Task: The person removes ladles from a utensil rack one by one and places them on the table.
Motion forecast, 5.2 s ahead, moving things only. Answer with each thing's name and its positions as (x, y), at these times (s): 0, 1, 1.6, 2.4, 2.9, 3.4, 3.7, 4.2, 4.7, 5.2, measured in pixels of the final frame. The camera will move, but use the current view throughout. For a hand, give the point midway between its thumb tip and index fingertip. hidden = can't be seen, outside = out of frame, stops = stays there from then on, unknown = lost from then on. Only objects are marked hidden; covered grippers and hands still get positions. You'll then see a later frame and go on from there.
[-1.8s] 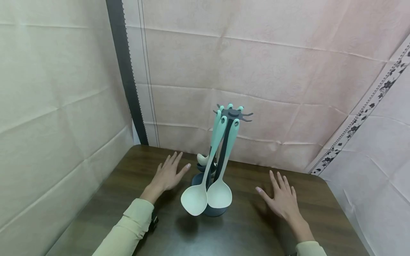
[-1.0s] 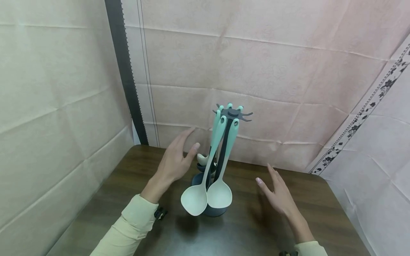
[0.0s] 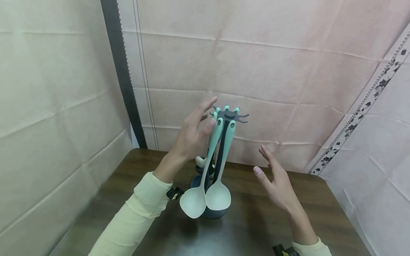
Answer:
white ladle with mint handle: (222, 171) (222, 171) (223, 170) (228, 179) (230, 180) (228, 180) (228, 180) (229, 181) (228, 179) (233, 176)
left hand: (214, 109) (229, 109) (227, 109) unknown
right hand: (257, 157) (231, 141) (225, 141) (226, 145) (226, 146) (226, 145) (226, 146) (226, 146) (225, 147) (233, 144)

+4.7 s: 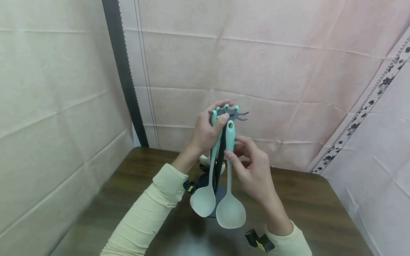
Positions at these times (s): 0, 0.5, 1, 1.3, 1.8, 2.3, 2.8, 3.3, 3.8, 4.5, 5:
white ladle with mint handle: (229, 178) (235, 175) (240, 171) (248, 169) (255, 174) (259, 176) (266, 178) (274, 179) (284, 183) (300, 189) (306, 194)
right hand: (227, 146) (234, 143) (244, 141) (250, 140) (256, 144) (261, 145) (268, 147) (276, 147) (287, 148) (301, 154) (305, 159)

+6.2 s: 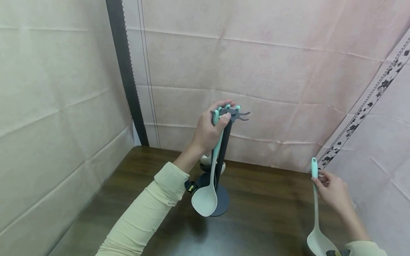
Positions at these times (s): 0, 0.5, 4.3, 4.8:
white ladle with mint handle: (316, 210) (314, 217) hidden (319, 224)

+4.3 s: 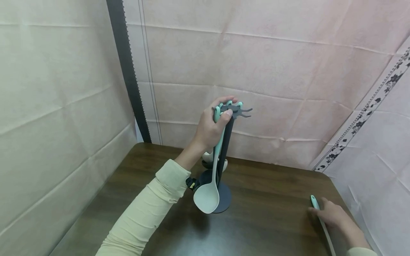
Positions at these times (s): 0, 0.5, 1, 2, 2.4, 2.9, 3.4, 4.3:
white ladle with mint handle: (215, 167) (215, 167) (215, 167) (215, 167) (215, 167) (215, 167) (225, 175) (236, 172)

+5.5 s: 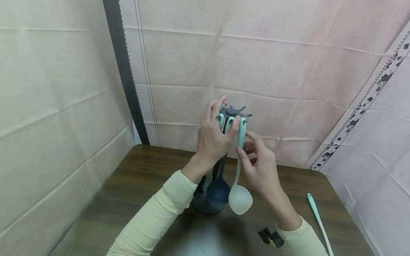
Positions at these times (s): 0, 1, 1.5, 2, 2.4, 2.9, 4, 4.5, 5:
white ladle with mint handle: (238, 170) (244, 172) (246, 171) (250, 170) (255, 172) (263, 174) (279, 179) (287, 182) (290, 186)
right hand: (238, 140) (242, 141) (244, 141) (250, 141) (254, 141) (262, 144) (280, 148) (287, 150) (290, 153)

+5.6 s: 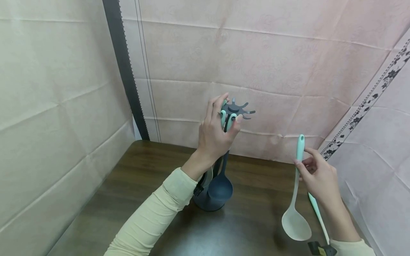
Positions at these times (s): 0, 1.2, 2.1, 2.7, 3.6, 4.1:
white ladle with mint handle: (296, 189) (299, 203) (301, 211) (304, 217) (306, 224) (307, 227)
right hand: (297, 154) (295, 166) (296, 175) (298, 180) (301, 189) (301, 193)

